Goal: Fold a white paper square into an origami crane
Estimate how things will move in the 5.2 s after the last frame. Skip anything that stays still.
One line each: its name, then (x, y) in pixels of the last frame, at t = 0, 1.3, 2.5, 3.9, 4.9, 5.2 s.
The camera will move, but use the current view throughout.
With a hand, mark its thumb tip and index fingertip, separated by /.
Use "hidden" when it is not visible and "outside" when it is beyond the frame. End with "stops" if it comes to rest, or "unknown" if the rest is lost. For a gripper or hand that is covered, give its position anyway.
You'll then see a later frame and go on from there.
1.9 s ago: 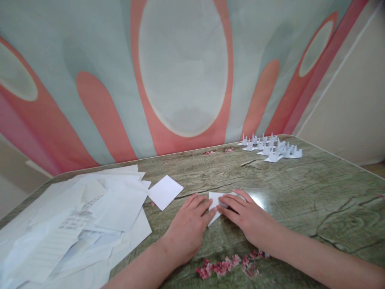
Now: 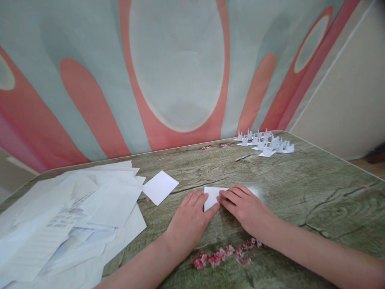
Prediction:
white paper folded into a triangle: (212, 197) (212, 197) (208, 204) (212, 199) (210, 202) (209, 198)
left hand: (206, 215)/(219, 205) (204, 233)/(206, 226) (194, 203)/(197, 189) (191, 205)/(203, 194) (212, 222)/(208, 190) (209, 216)/(205, 188)
right hand: (227, 207)/(219, 200) (228, 205)/(217, 201) (217, 204)/(211, 197) (226, 192)/(218, 193) (225, 199)/(214, 188) (223, 198)/(217, 185)

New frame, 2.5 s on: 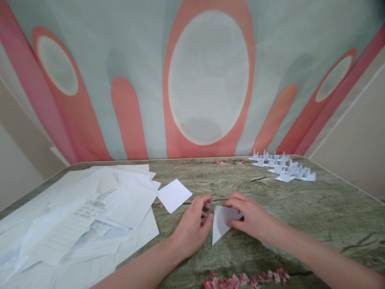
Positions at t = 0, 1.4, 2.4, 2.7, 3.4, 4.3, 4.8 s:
white paper folded into a triangle: (223, 220) (230, 215) (227, 218) (226, 213) (225, 217) (222, 223) (225, 221)
left hand: (209, 216)/(213, 202) (207, 217)/(220, 208) (228, 240)/(225, 205) (225, 232)/(223, 202) (217, 217)/(222, 201) (215, 229)/(227, 220) (230, 249)/(230, 221)
right hand: (232, 222)/(226, 213) (245, 211)/(236, 210) (242, 217)/(233, 204) (241, 216)/(236, 202) (235, 228)/(228, 219) (240, 228)/(234, 230) (239, 234)/(230, 235)

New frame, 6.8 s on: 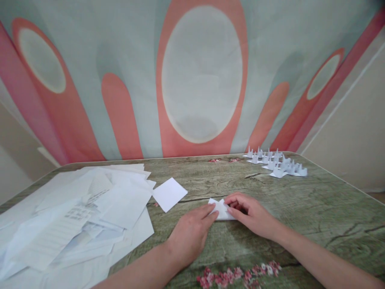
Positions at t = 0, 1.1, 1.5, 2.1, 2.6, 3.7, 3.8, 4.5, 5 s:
left hand: (207, 228)/(220, 215) (211, 222)/(219, 216) (210, 221)/(217, 214) (211, 223)/(217, 214) (210, 223)/(217, 215) (212, 225)/(216, 217) (211, 225)/(216, 217) (214, 231)/(220, 213) (212, 225)/(217, 212)
right hand: (230, 211)/(225, 206) (232, 219)/(225, 211) (232, 213)/(227, 214) (230, 211)/(226, 215) (230, 216)/(225, 216) (231, 215)/(226, 216) (231, 214)/(226, 216) (227, 212)/(222, 213) (220, 206)/(216, 209)

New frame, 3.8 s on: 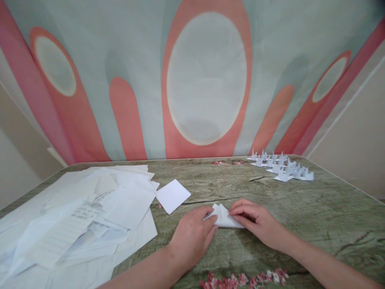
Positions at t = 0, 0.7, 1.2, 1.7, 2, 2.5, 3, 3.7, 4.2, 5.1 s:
right hand: (235, 217)/(230, 219) (231, 215)/(226, 216) (224, 208)/(220, 211) (223, 206)/(218, 207) (223, 208)/(218, 209) (225, 221)/(219, 211) (227, 214)/(223, 204) (227, 214)/(222, 217) (227, 215)/(223, 222) (226, 214)/(224, 222)

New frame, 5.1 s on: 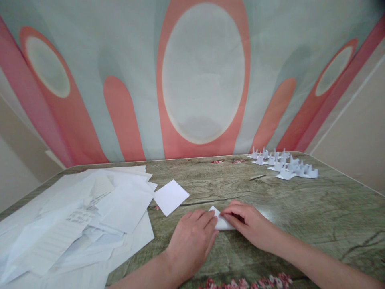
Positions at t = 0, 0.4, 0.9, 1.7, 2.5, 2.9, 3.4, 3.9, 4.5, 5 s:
left hand: (216, 233)/(220, 222) (216, 232)/(219, 221) (216, 232)/(219, 219) (215, 231)/(218, 219) (216, 231)/(218, 216) (217, 231)/(216, 217) (215, 232)/(217, 218) (216, 232)/(216, 218) (216, 232)/(217, 218) (206, 239)/(211, 225)
right hand: (225, 216)/(223, 224) (225, 215)/(223, 224) (228, 233)/(220, 225) (226, 236)/(217, 219) (225, 235)/(214, 215) (226, 234)/(215, 214) (228, 217)/(219, 212) (228, 213)/(225, 220) (226, 238)/(215, 220) (222, 224)/(212, 216)

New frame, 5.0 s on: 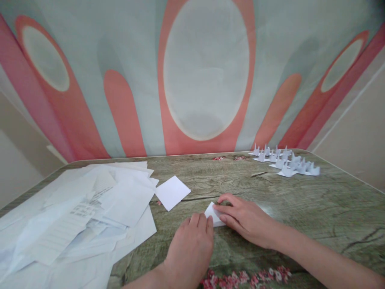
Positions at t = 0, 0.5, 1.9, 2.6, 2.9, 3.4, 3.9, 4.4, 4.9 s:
left hand: (207, 233)/(212, 220) (204, 235)/(210, 223) (225, 255)/(215, 238) (221, 239)/(215, 222) (222, 239)/(215, 220) (222, 239)/(215, 221) (221, 239)/(215, 223) (221, 238)/(219, 220) (207, 233)/(201, 224)
right hand: (223, 218)/(213, 211) (221, 211)/(216, 216) (223, 212)/(221, 220) (234, 205)/(222, 201) (226, 229)/(218, 220) (236, 233)/(229, 224) (245, 219)/(235, 216) (230, 229)/(221, 221) (233, 228)/(225, 221)

